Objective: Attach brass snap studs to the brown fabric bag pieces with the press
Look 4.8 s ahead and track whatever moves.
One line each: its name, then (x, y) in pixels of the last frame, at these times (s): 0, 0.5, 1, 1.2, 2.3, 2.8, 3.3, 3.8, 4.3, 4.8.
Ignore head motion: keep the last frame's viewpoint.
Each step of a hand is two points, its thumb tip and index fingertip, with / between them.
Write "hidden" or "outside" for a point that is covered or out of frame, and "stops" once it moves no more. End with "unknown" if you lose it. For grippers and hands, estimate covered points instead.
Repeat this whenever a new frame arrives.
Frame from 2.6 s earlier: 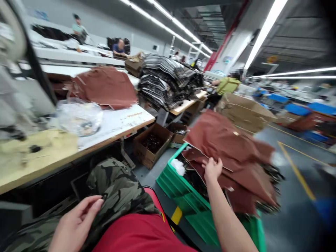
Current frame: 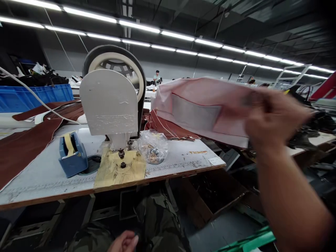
brown fabric bag piece: (202, 110) hidden outside outside hidden outside outside outside stops

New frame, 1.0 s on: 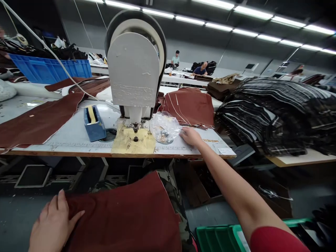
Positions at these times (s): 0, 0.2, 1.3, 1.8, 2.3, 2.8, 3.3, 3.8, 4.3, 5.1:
brown fabric bag piece: (126, 217) (127, 208) hidden (131, 224) (128, 224) (110, 233) (112, 232) (112, 232) (115, 233) (117, 212)
brass snap stud: hidden hidden hidden hidden hidden hidden hidden hidden (115, 214) (117, 192)
left hand: (81, 205)/(63, 190) (85, 195)/(69, 179) unknown
right hand: (182, 133)/(180, 129) (173, 131)/(170, 127) (178, 133)/(176, 134) (178, 134)/(179, 133) unknown

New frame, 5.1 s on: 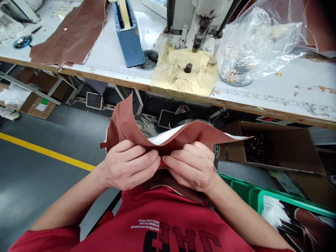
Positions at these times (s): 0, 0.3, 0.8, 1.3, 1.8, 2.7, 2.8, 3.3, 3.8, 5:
brown fabric bag piece: (160, 148) (172, 157) (162, 202) (162, 210) (164, 209) (163, 202) (162, 203) (161, 198) (144, 154) (182, 117)
brass snap stud: (162, 131) (164, 123) (169, 143) (171, 146) (171, 149) (169, 149) (168, 148) (164, 146) hidden hidden
left hand: (152, 165)/(159, 162) (159, 128)/(163, 122) (169, 146)/(174, 127) (176, 159)/(180, 131) (175, 153)/(175, 130) (163, 153)/(168, 130) (163, 153)/(167, 131) (159, 147)/(161, 135) (145, 112)/(136, 116) (180, 78)/(173, 86)
right hand: (169, 163)/(164, 160) (168, 130)/(165, 125) (173, 148)/(167, 131) (172, 142)/(166, 134) (174, 153)/(166, 134) (177, 152)/(166, 133) (176, 152)/(166, 132) (174, 147)/(168, 127) (141, 136)/(153, 105) (193, 80)/(188, 85)

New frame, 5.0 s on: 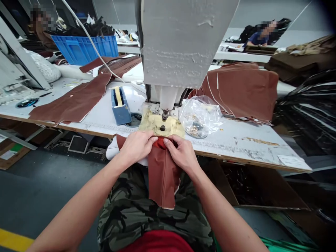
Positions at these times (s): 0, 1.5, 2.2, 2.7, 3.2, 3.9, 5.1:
brown fabric bag piece: (162, 168) (169, 158) (133, 173) (132, 172) (127, 172) (119, 185) (127, 186)
brass snap stud: hidden (164, 124) (137, 149) (119, 166) (114, 164) hidden (129, 174)
left hand: (156, 137)/(152, 142) (160, 129)/(159, 129) (120, 164)/(124, 171) (120, 166)/(118, 170) (113, 163)/(116, 168) (121, 173)/(123, 184) (125, 175)/(126, 187)
right hand: (165, 139)/(163, 141) (169, 125)/(167, 127) (118, 104)/(121, 106) (118, 105)/(121, 108) (117, 115)/(121, 120) (122, 175)/(135, 180) (129, 177)/(133, 178)

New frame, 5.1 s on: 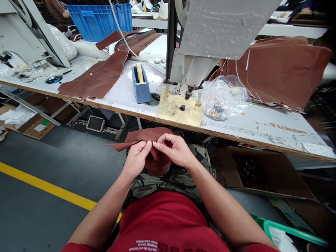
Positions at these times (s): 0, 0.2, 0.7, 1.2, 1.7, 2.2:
brown fabric bag piece: (152, 153) (152, 154) (191, 160) hidden hidden hidden
right hand: (155, 145)/(157, 147) (154, 146)/(159, 147) (240, 160)/(226, 136) unknown

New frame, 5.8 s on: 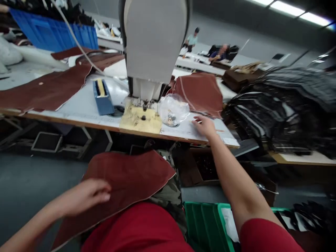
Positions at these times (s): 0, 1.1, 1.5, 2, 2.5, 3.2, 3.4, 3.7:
brown fabric bag piece: (123, 185) (130, 184) (131, 184) (132, 185) (133, 186) (130, 187) stops
left hand: (109, 196)/(110, 194) (119, 167)/(119, 167) (120, 162)/(120, 162) (119, 164)/(120, 163) (116, 172)/(121, 172) (120, 161)/(121, 164) (120, 158)/(116, 165) (120, 158)/(117, 166)
right hand: (193, 122)/(193, 119) (128, 163)/(126, 162) (121, 161)/(122, 162) (120, 162)/(119, 155) (128, 173)/(123, 173) (124, 164)/(122, 162) stops

